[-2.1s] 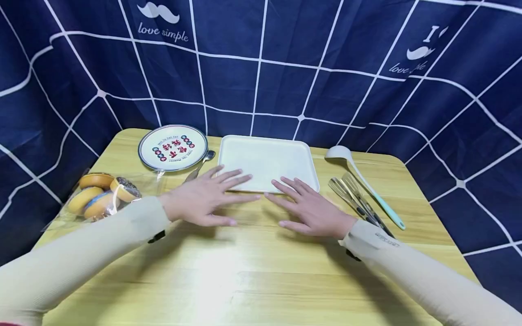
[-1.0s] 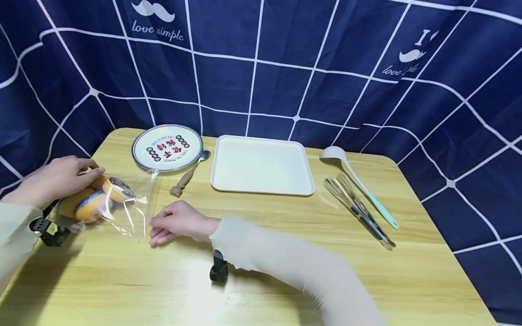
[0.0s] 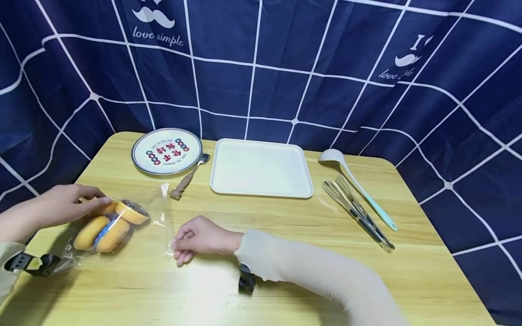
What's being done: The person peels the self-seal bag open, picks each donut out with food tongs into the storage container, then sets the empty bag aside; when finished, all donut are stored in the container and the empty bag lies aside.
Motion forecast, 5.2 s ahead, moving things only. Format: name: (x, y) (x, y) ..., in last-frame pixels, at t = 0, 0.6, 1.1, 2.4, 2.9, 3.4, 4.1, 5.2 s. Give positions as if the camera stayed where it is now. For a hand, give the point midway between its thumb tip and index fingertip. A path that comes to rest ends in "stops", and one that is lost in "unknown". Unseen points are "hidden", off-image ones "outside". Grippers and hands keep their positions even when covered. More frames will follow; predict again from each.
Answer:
clear self-seal plastic bag: (121, 225) (167, 240) (213, 234) (233, 233) (232, 233) (230, 233) stops
chocolate sprinkle donut: (132, 212) (178, 223) (225, 219) (243, 218) stops
blue iced donut: (113, 235) (160, 246) (207, 238) (225, 234) (225, 234) (225, 234) (223, 236) (221, 235)
blue iced donut: (91, 233) (141, 243) (192, 233) (212, 227) stops
golden brown donut: (104, 207) (151, 218) (202, 212) (218, 209) stops
left hand: (110, 203) (163, 216) (214, 212) (249, 201) (254, 206) stops
right hand: (177, 252) (223, 269) (264, 270) (288, 212) (273, 199) (270, 200) (275, 199) (272, 203)

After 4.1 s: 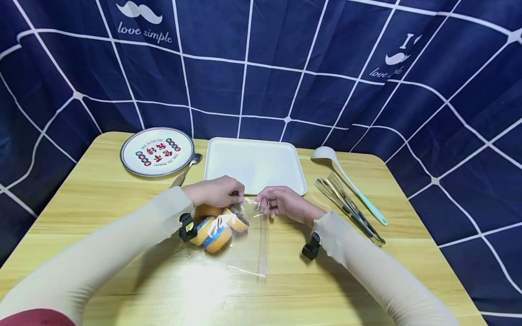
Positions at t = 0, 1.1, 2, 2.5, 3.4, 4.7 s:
left hand: (247, 203) (247, 205) (243, 202) (242, 200) (243, 200) (252, 218)
right hand: (270, 198) (267, 203) (278, 203) (283, 199) (279, 216) (275, 232)

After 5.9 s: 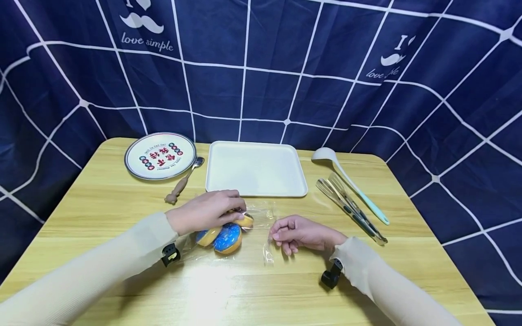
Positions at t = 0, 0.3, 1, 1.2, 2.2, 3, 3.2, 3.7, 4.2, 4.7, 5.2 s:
right hand: (281, 241) (286, 245) (284, 246) (281, 248) (290, 250) (276, 230) (273, 228) (268, 229) stops

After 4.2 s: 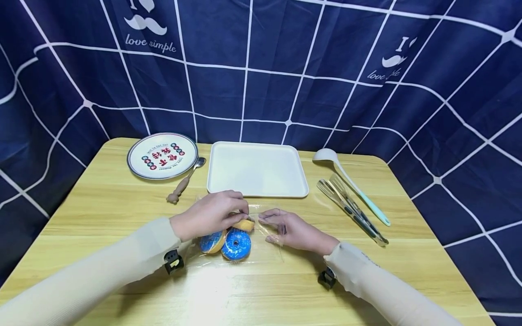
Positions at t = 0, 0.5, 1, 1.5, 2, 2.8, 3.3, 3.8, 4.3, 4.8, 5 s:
metal food tongs: (352, 209) (352, 209) (352, 209) (352, 209) (352, 209) (351, 206) (350, 205) (338, 221) (314, 227) (298, 229) (295, 228)
left hand: (254, 219) (253, 212) (253, 208) (251, 208) (253, 211) stops
right hand: (270, 230) (270, 231) (270, 231) (271, 232) (295, 225) (354, 201) (354, 201) (341, 223) (316, 229) (301, 231) (299, 233)

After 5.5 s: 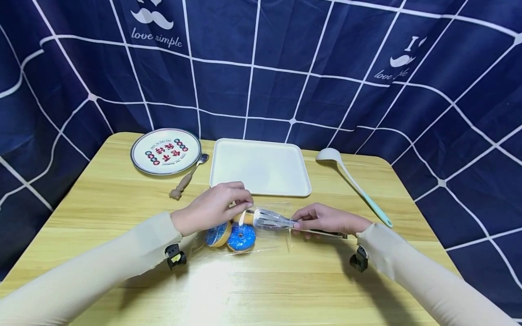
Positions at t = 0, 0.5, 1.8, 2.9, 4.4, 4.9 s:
metal food tongs: (298, 225) (294, 223) (327, 219) (284, 155) (276, 156) (311, 179)
chocolate sprinkle donut: (248, 217) (246, 217) (293, 213) (253, 143) (237, 148) (237, 148)
right hand: (300, 230) (299, 229) (348, 223) (296, 158) (285, 159) (320, 181)

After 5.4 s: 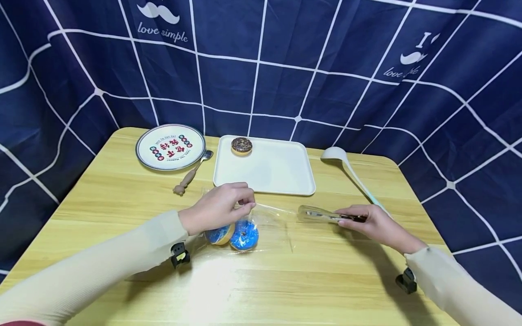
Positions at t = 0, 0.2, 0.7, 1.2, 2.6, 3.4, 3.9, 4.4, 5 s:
metal food tongs: (338, 217) (334, 225) (308, 229) (287, 229) (309, 221) (354, 214) (335, 172) (311, 161) (306, 163)
blue iced donut: (244, 235) (244, 235) (244, 235) (244, 235) (265, 223) (309, 205) (298, 161) (283, 150) (279, 149)
right hand: (346, 219) (341, 226) (316, 229) (299, 229) (323, 224) (368, 219) (347, 177) (324, 165) (318, 166)

